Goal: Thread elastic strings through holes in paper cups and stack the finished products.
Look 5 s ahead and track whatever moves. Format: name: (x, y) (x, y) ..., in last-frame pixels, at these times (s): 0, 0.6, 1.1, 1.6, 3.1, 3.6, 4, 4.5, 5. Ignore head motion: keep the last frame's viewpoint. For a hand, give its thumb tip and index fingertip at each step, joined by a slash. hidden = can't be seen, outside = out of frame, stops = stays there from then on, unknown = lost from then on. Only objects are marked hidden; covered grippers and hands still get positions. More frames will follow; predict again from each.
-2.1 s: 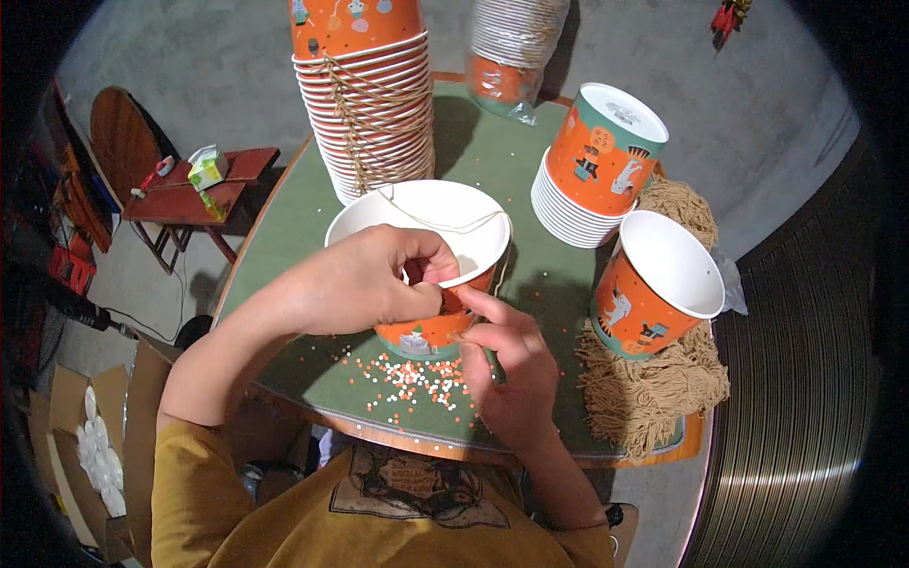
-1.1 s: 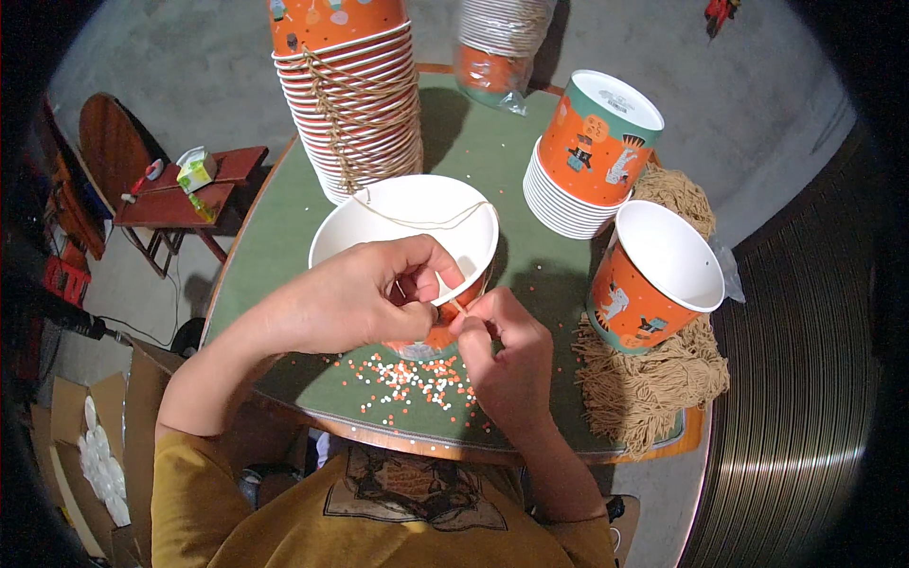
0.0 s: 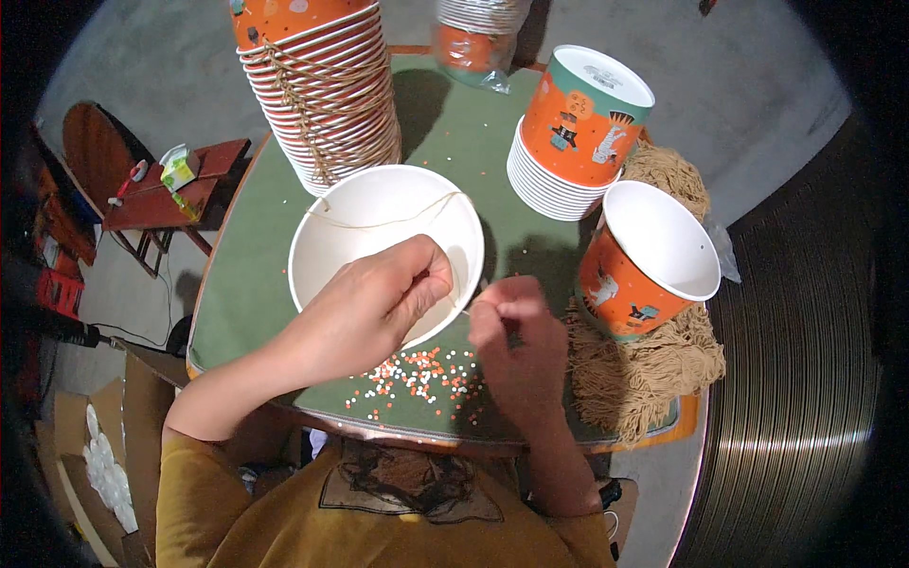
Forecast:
tan elastic string: (423, 213) (414, 232) (419, 225) (380, 238) (372, 238) (482, 267) (481, 275) stops
left hand: (444, 286)/(431, 287) (474, 300)/(483, 269) (488, 288)/(484, 286) (480, 266)/(480, 277) (483, 267)/(491, 277) (478, 270)/(487, 259) (472, 283)/(488, 255) (468, 286)/(488, 257) (460, 279)/(471, 264)
right hand: (467, 310)/(475, 304) (475, 279)/(471, 280) (480, 265)/(474, 263) (493, 245)/(485, 232) (475, 292)/(488, 285) (485, 292)/(495, 275) (486, 284)/(503, 275) (491, 282)/(504, 282) (485, 284)/(501, 282)

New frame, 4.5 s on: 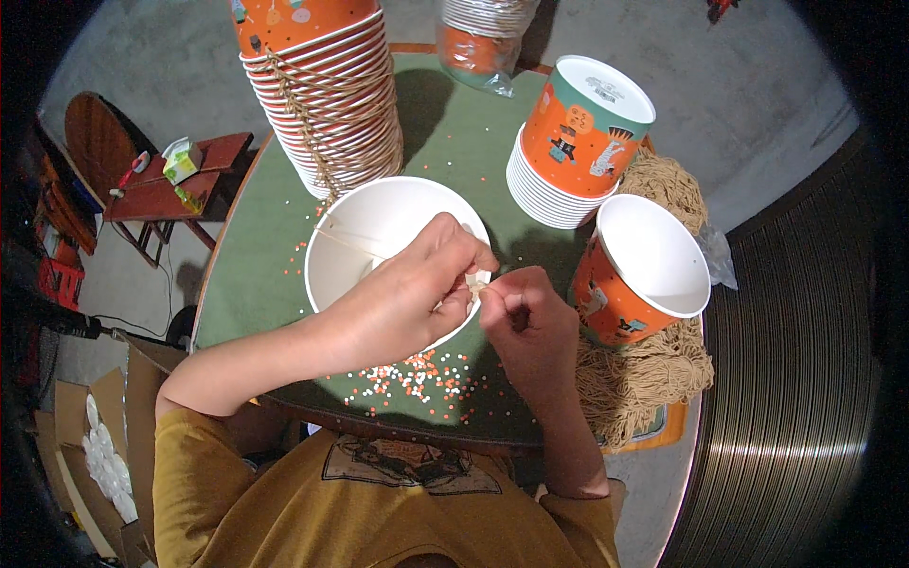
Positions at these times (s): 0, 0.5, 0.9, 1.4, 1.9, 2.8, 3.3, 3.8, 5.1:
left hand: (464, 297)/(483, 271) (456, 291)/(467, 277) (467, 262)/(463, 260) (469, 306)/(464, 299) (461, 301)/(450, 288) (461, 293)/(455, 282) (461, 291)/(474, 278) (457, 303)/(475, 284) (475, 289)/(465, 268)
right hand: (486, 294)/(498, 293) (480, 296)/(495, 294) (486, 291)/(490, 293) (480, 297)/(487, 300) (479, 302)/(489, 299) (472, 308)/(487, 301) (484, 297)/(494, 289) stops

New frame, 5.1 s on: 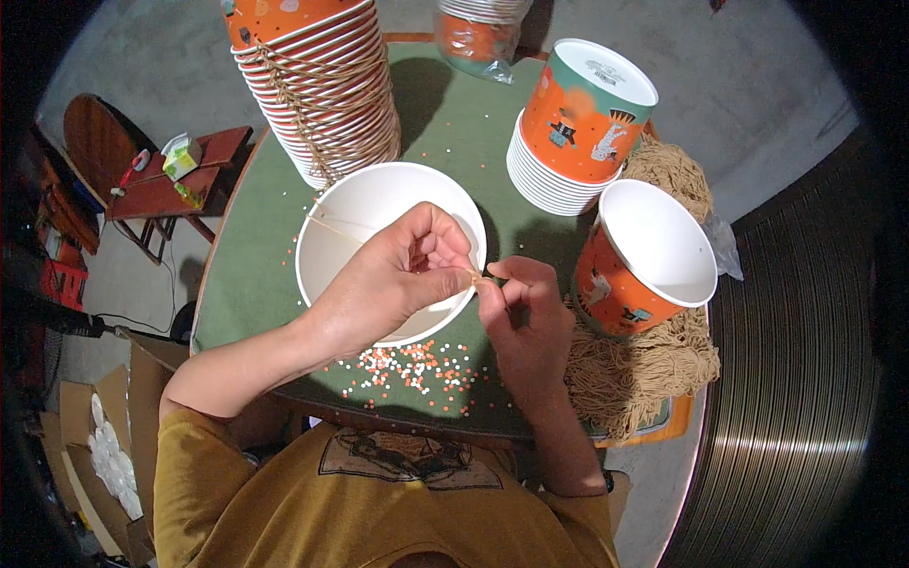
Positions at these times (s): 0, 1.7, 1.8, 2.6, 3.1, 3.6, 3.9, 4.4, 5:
tan elastic string: (474, 280) (471, 284) (472, 285) (466, 297) (467, 303) (478, 296) (479, 289) (481, 281) (480, 278)
left hand: (471, 277)/(461, 256) (465, 283)/(456, 262) (465, 284)/(457, 262) (435, 289)/(454, 272) (440, 296)/(446, 286) (464, 304)/(456, 291) (468, 290)/(460, 292) (467, 292)/(461, 293) (478, 291)/(459, 299)
right hand: (483, 287)/(497, 270) (485, 285)/(478, 291) (486, 285)/(481, 291) (483, 305)/(479, 308) (471, 320)/(476, 314) (493, 296)/(487, 298) (494, 306)/(505, 293) (481, 301)/(497, 289) (486, 296)/(496, 281)

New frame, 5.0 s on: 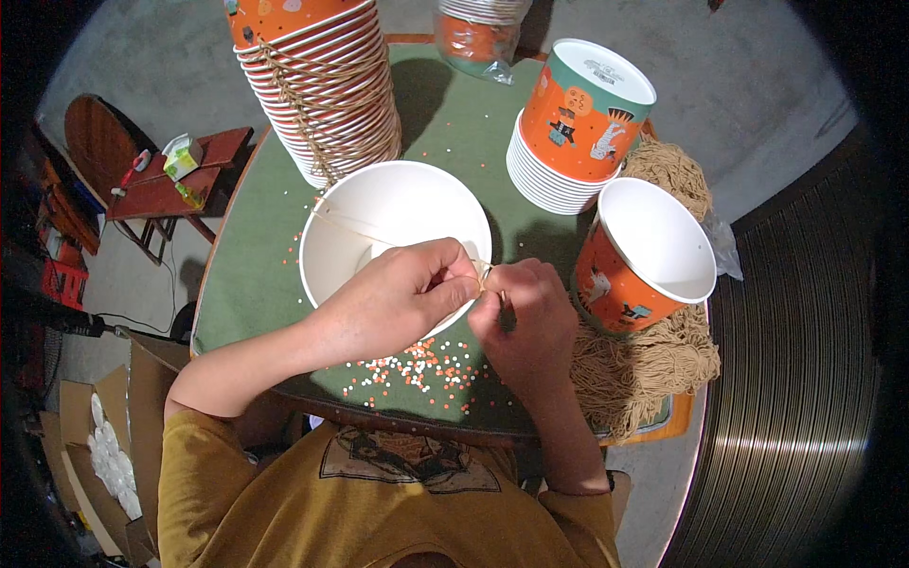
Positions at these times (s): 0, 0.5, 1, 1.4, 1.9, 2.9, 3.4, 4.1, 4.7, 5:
tan elastic string: (481, 275) (484, 281) (487, 284) (487, 283) (489, 285) (484, 290) stops
left hand: (479, 288)/(460, 296) (477, 282)/(464, 280) (474, 285)/(464, 278) (469, 285)/(460, 281) (472, 292)/(464, 284) (466, 296)/(462, 277) (463, 299)/(464, 282) (455, 302)/(456, 286) (460, 302)/(462, 286) (469, 298)/(461, 280)
right hand: (487, 293)/(498, 277) (485, 295)/(492, 287) (489, 293)/(496, 287) (486, 296)/(502, 282) (493, 293)/(503, 284) (488, 291)/(491, 289) (488, 293)/(488, 293) (485, 296)/(487, 288) stops

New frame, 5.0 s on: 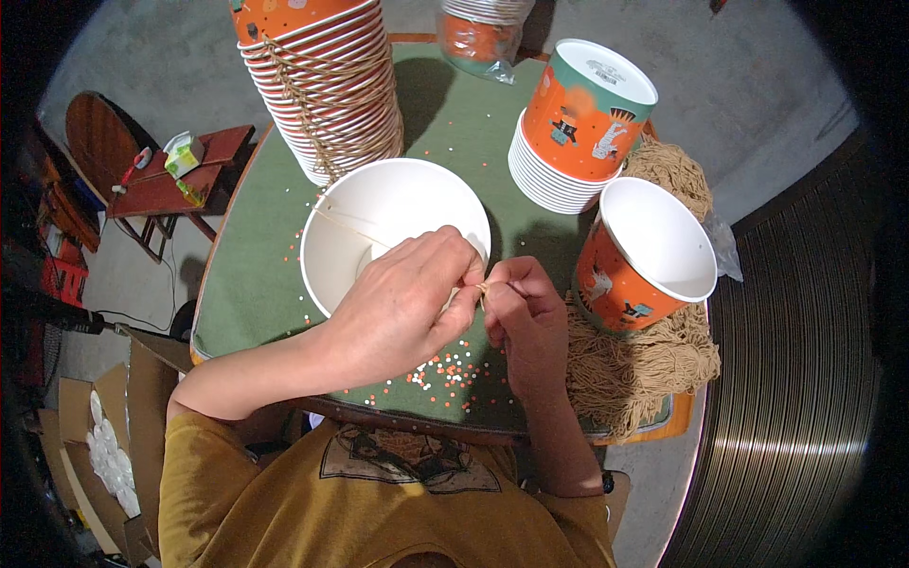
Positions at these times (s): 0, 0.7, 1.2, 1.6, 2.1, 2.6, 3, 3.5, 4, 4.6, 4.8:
left hand: (470, 294)/(462, 277) (468, 296)/(464, 281) (465, 296)/(464, 279) (470, 295)/(465, 281) (469, 295)/(464, 284) (465, 300)/(463, 284) (464, 298)/(463, 281) (459, 293)/(458, 273) (462, 292)/(457, 277) (463, 279)/(456, 272) (469, 271)/(463, 269)
right hand: (492, 286)/(492, 283) (492, 291)/(500, 284) (495, 288)/(497, 286) (496, 288)/(497, 287) (491, 291)/(501, 283) (502, 285)/(499, 280) (492, 284)/(493, 277) (484, 280)/(493, 270) (483, 280)/(491, 279) (517, 284)/(505, 283) (519, 275)/(514, 269)

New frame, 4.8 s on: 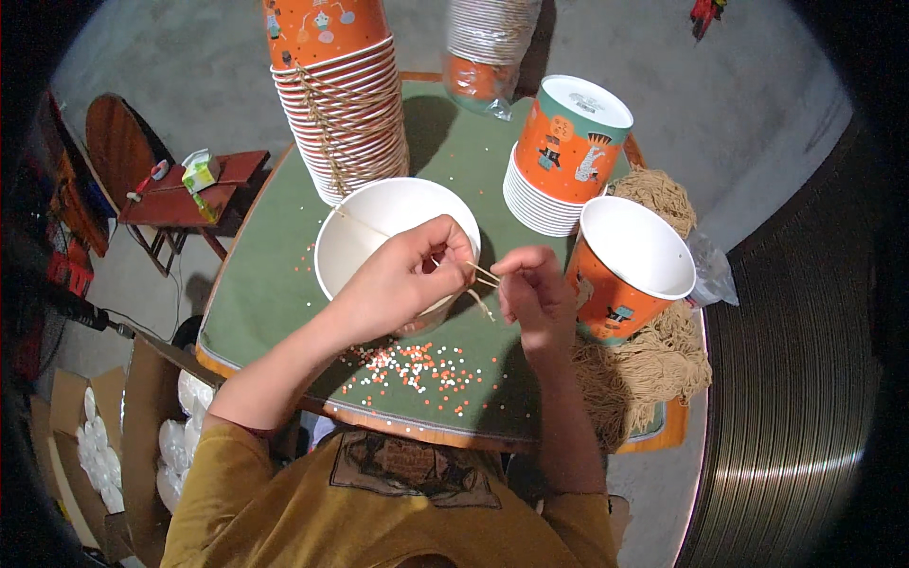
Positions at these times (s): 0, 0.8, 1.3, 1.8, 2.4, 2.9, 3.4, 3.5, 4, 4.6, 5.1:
tan elastic string: (477, 277) (474, 275) (461, 252) (472, 259) (460, 236) (492, 262) (491, 269) (490, 266) (490, 279) (484, 282) (491, 278)
left hand: (462, 272)/(458, 270) (455, 291)/(452, 290) (447, 243)/(447, 253) (467, 251)/(463, 262) (485, 286)/(486, 300) (490, 271)/(492, 285) (492, 272)/(486, 284) (492, 269)/(486, 282) (489, 275)/(493, 275) (466, 291)/(472, 280) (483, 287)/(484, 270)
right hand: (506, 276)/(502, 271) (499, 285)/(500, 274) (484, 305)/(491, 295) (482, 335)/(485, 324) (490, 259)/(494, 249) (481, 303)/(505, 291) (497, 311)/(508, 299) (492, 319)/(504, 304) (466, 318)/(472, 303) (528, 286)/(521, 275) (501, 292)/(506, 283)

